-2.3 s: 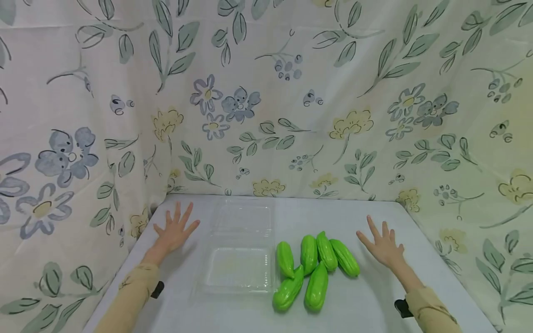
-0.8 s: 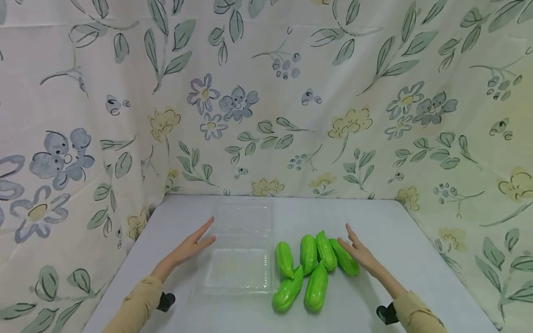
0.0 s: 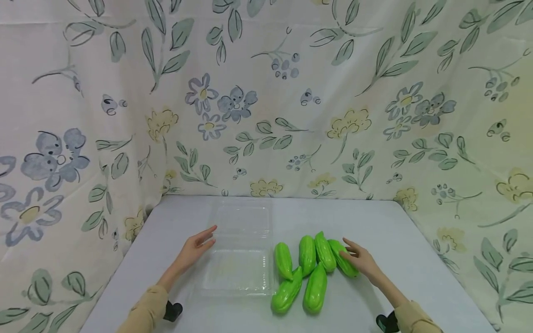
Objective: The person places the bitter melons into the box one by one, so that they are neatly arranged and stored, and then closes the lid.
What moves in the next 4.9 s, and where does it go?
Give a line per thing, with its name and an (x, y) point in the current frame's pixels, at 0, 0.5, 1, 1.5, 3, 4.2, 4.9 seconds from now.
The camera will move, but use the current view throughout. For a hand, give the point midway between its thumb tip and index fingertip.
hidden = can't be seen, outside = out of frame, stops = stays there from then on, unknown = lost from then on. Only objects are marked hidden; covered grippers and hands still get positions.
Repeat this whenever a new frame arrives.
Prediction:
green bitter melon: (343, 258) (343, 258) (342, 258) (343, 259) (347, 252) (332, 244) (316, 238)
right hand: (343, 248) (343, 253) (343, 253) (344, 254) (352, 247) (337, 238) (320, 233)

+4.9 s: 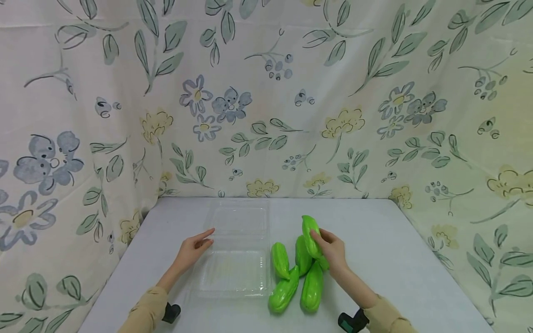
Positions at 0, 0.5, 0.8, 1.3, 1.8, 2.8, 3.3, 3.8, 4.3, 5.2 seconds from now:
green bitter melon: (311, 237) (294, 237) (281, 239) (267, 243) (255, 248) (239, 259) (230, 264) (223, 265) (208, 270) (207, 270)
right hand: (316, 232) (297, 231) (284, 233) (269, 238) (257, 242) (241, 254) (231, 259) (224, 258) (213, 262) (210, 265)

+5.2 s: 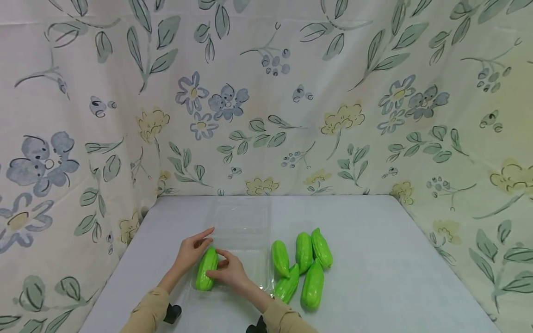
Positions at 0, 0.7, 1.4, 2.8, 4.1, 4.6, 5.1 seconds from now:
right hand: (209, 264) (210, 264) (215, 262) (241, 244) (280, 236) (297, 232) (317, 225)

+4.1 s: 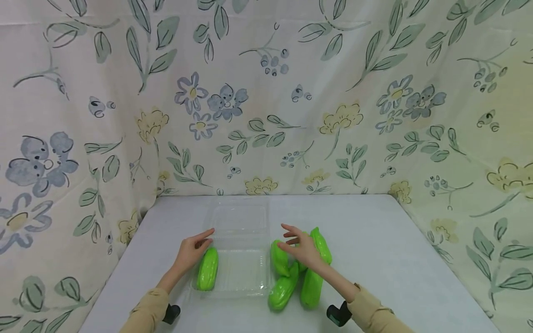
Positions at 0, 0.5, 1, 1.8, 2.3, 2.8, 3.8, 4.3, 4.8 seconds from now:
right hand: (279, 236) (296, 231) (316, 224) (321, 233) (317, 241) stops

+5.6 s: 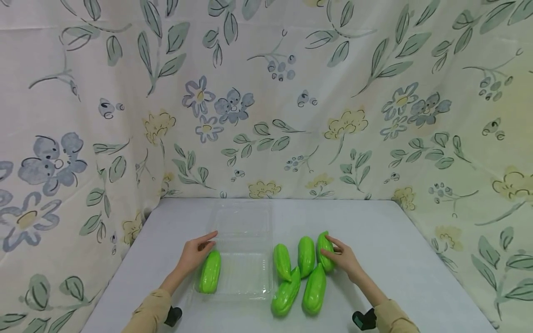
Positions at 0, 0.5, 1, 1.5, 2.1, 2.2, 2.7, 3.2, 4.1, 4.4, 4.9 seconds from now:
green bitter melon: (326, 253) (328, 246) (331, 240) (335, 233) (335, 233) (334, 233) (327, 233) (320, 234) (303, 237) (296, 239) (283, 240)
right hand: (324, 246) (327, 241) (331, 233) (336, 226) (336, 226) (335, 226) (328, 225) (321, 226) (303, 229) (296, 230) (282, 231)

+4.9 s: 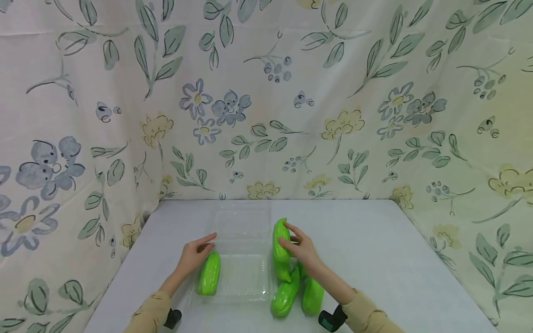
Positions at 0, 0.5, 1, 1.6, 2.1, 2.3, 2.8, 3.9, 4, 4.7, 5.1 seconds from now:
green bitter melon: (281, 240) (269, 244) (261, 246) (251, 250) (248, 255) (246, 256) (240, 264) (234, 271) (234, 271) (229, 272) (229, 271)
right hand: (281, 232) (269, 236) (260, 238) (251, 242) (247, 247) (245, 249) (237, 257) (230, 263) (229, 263) (225, 264) (226, 265)

